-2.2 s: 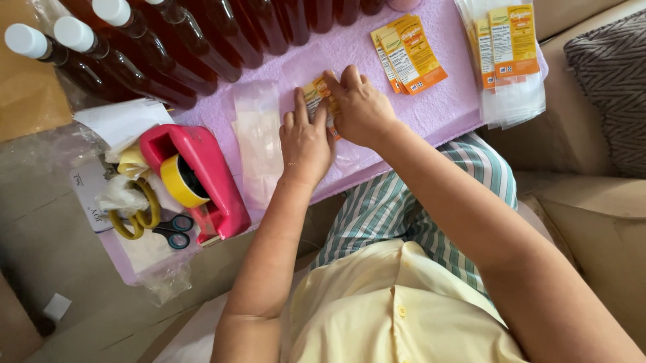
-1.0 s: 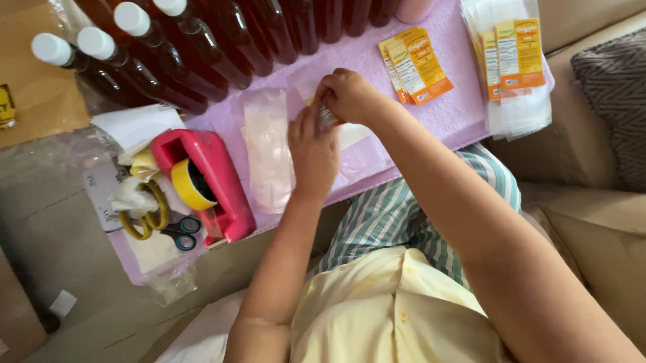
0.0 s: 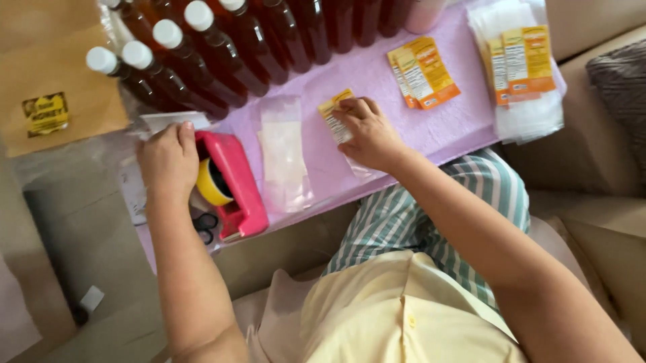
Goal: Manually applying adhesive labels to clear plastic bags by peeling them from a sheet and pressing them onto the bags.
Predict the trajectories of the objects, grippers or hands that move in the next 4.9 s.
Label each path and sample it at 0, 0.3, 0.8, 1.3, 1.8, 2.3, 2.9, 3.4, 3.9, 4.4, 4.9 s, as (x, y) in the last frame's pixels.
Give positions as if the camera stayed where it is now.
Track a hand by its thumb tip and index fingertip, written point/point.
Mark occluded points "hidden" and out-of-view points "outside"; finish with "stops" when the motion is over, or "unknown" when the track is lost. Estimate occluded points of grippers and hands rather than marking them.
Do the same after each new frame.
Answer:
orange and yellow label: (340, 116) (346, 117) (454, 51) (520, 59) stops
clear plastic bag: (345, 123) (348, 122) (459, 63) (521, 66) stops
clear plastic bag: (286, 152) (286, 152) (286, 149) (296, 137) (355, 122) stops
orange and yellow label: (428, 74) (428, 74) (428, 74) (428, 74) (428, 78) (408, 98) (399, 174) (398, 177) (400, 180) (399, 182) (400, 173)
left hand: (190, 126)/(184, 136) (282, 146)/(273, 127) (290, 160)/(262, 129) (285, 146)/(280, 141) (350, 136)/(346, 115) (368, 122)/(357, 100) (368, 153)/(371, 148) (364, 160)/(368, 157) (368, 163)/(372, 164) (369, 168)/(372, 169) (364, 163)/(366, 164)
right hand: (338, 148)/(331, 113) (346, 152)/(354, 91) (470, 62)/(480, 25) (528, 65)/(527, 44) (423, 98)/(450, 60) (417, 101)/(427, 87) (372, 152)/(376, 143) (370, 160)/(375, 150) (371, 165)/(376, 156) stops

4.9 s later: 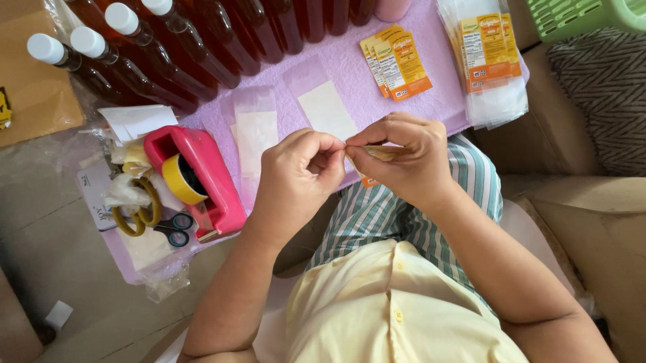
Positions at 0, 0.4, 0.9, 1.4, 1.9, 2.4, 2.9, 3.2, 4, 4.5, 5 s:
orange and yellow label: (376, 158) (373, 163) (372, 162) (375, 156) (377, 156) (372, 169) (374, 169) (375, 169) (332, 125) (336, 126) (345, 126)
left hand: (339, 148)/(341, 149) (332, 148)/(337, 151) (334, 147)/(338, 149) (333, 145)/(338, 146) (334, 145)/(339, 147) (333, 149)/(342, 151) (337, 153)/(341, 161) (337, 155)/(339, 162) (342, 150)/(346, 154) (337, 136)/(332, 142) (326, 132)/(326, 126)
right hand: (351, 150)/(353, 142) (350, 150)/(352, 146) (351, 148)/(351, 142) (352, 145)/(353, 143) (354, 146)/(354, 142) (349, 156)/(351, 149) (350, 160)/(350, 152) (348, 160)/(350, 152) (348, 147)/(347, 133) (351, 145)/(346, 134) (359, 138)/(350, 130)

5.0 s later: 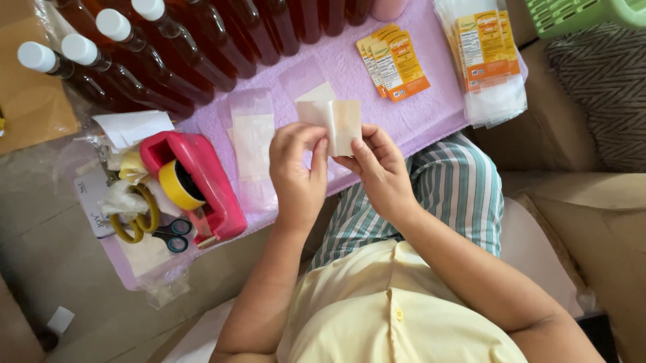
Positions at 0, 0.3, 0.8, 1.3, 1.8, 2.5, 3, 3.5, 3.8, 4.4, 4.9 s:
clear plastic bag: (320, 105) (320, 105) (320, 105) (320, 105) (320, 105) (320, 105) (320, 105) (320, 105) (320, 105) (320, 105) (327, 123)
orange and yellow label: (343, 127) (340, 133) (340, 157) (326, 110) (325, 112) (325, 112) (326, 114) (326, 115) (320, 107) (325, 114) (314, 108)
white label backing paper: (318, 117) (336, 133) hidden hidden hidden hidden hidden hidden hidden hidden (337, 132)
left hand: (325, 134)/(325, 129) (323, 148)/(329, 132) (327, 151)/(321, 151) (314, 121)/(310, 112) (321, 136)/(312, 114) (322, 138)/(313, 115) (322, 138)/(309, 110) (322, 137)/(311, 110) (324, 142)/(319, 108) (323, 140)/(317, 111) (317, 135)/(318, 123)
right hand: (358, 140)/(348, 131) (339, 156)/(342, 128) (338, 145)/(345, 146) (339, 114)/(337, 101) (339, 124)/(334, 103) (339, 125)/(336, 103) (340, 124)/(334, 101) (341, 126)/(333, 102) (341, 125)/(317, 93) (335, 100)/(316, 87) (306, 94)/(305, 95)

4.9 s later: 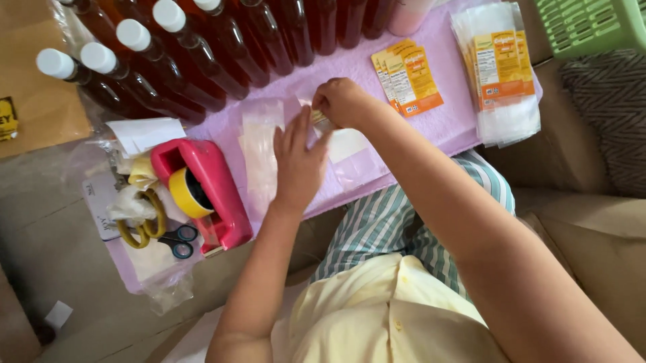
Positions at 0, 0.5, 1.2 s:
white label backing paper: (146, 133) (346, 149) (130, 120)
left hand: (328, 147)/(331, 135) (343, 161)/(338, 168) (130, 146)/(132, 144)
right hand: (317, 103)/(316, 104) (318, 106)/(317, 106) (320, 138)/(314, 113)

